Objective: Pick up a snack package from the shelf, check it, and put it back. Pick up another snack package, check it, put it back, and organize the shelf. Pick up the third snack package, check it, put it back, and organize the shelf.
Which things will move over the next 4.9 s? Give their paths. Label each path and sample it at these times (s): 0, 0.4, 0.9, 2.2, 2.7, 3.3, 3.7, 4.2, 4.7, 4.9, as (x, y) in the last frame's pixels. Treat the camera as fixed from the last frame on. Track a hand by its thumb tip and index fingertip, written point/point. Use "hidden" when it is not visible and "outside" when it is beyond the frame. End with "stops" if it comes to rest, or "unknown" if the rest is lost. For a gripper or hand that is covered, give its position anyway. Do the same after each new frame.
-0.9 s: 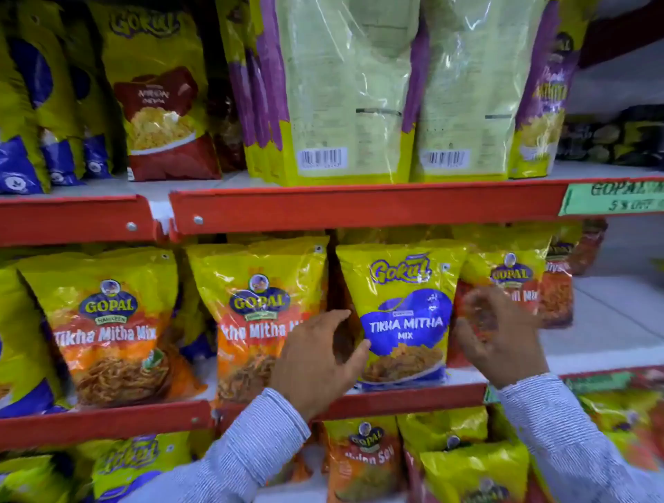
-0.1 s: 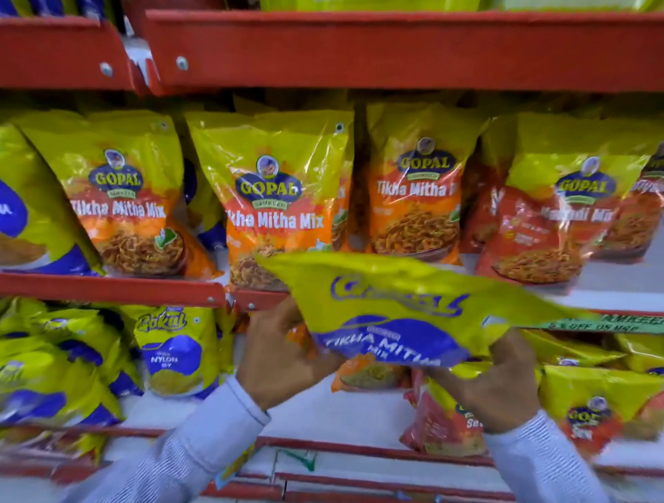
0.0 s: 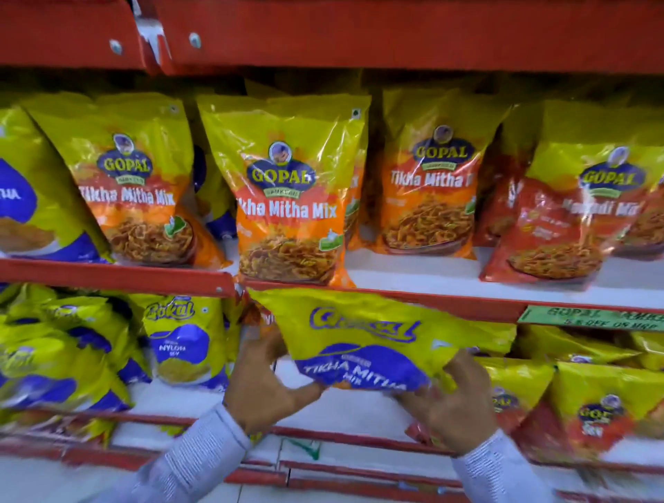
yellow and blue Gokul Tikha Mitha Mix packet: (363, 342) (297, 356) (298, 348) stops
yellow and orange Gopal Tikha Mitha Mix packet: (127, 187) (127, 187) (127, 187) (219, 158) (399, 207) (449, 215) (445, 217) (443, 212) (454, 208) (454, 208)
left hand: (327, 377)/(315, 339) (277, 396)/(281, 368) (209, 340)/(206, 303) (176, 292)/(149, 215) (371, 311)/(344, 245) (435, 247)/(390, 197) (400, 154)/(424, 111) (419, 180)/(431, 127) (269, 363)/(276, 356) (275, 381)/(262, 349)
right hand: (390, 389)/(415, 371) (322, 395)/(323, 370) (256, 319)/(250, 284) (236, 276)/(258, 212) (418, 298)/(432, 246) (490, 245)/(512, 209) (545, 143)/(522, 104) (476, 179)/(505, 117) (355, 361)/(343, 349) (334, 385)/(334, 363)

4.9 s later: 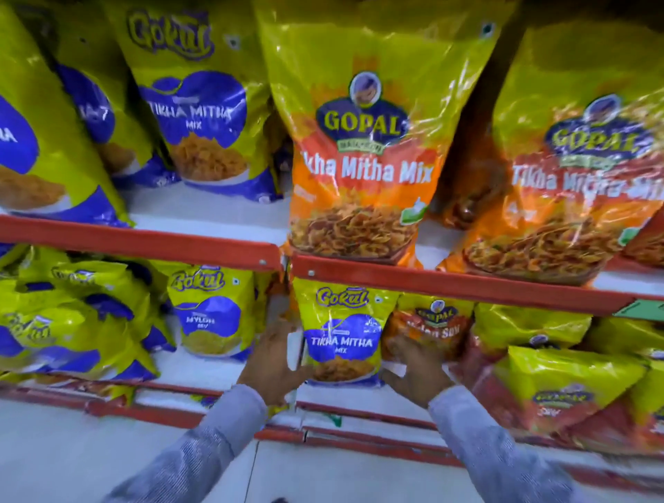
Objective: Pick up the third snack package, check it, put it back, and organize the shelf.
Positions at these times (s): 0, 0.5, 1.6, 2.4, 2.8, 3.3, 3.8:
yellow and blue Gokul Tikha Mitha Mix packet: (342, 334) (340, 352) (152, 123) (171, 140) (148, 127) (148, 125) (161, 126)
left hand: (317, 362)/(301, 327) (323, 390)/(315, 350) (130, 172)/(134, 146) (85, 43)/(100, 26) (121, 118)/(123, 62) (226, 171)/(221, 103) (353, 195)/(352, 114)
right hand: (380, 369)/(379, 345) (364, 394)/(368, 354) (186, 188)/(215, 145) (231, 48)/(244, 36) (194, 140)/(181, 69) (298, 143)/(310, 58) (472, 156)/(526, 83)

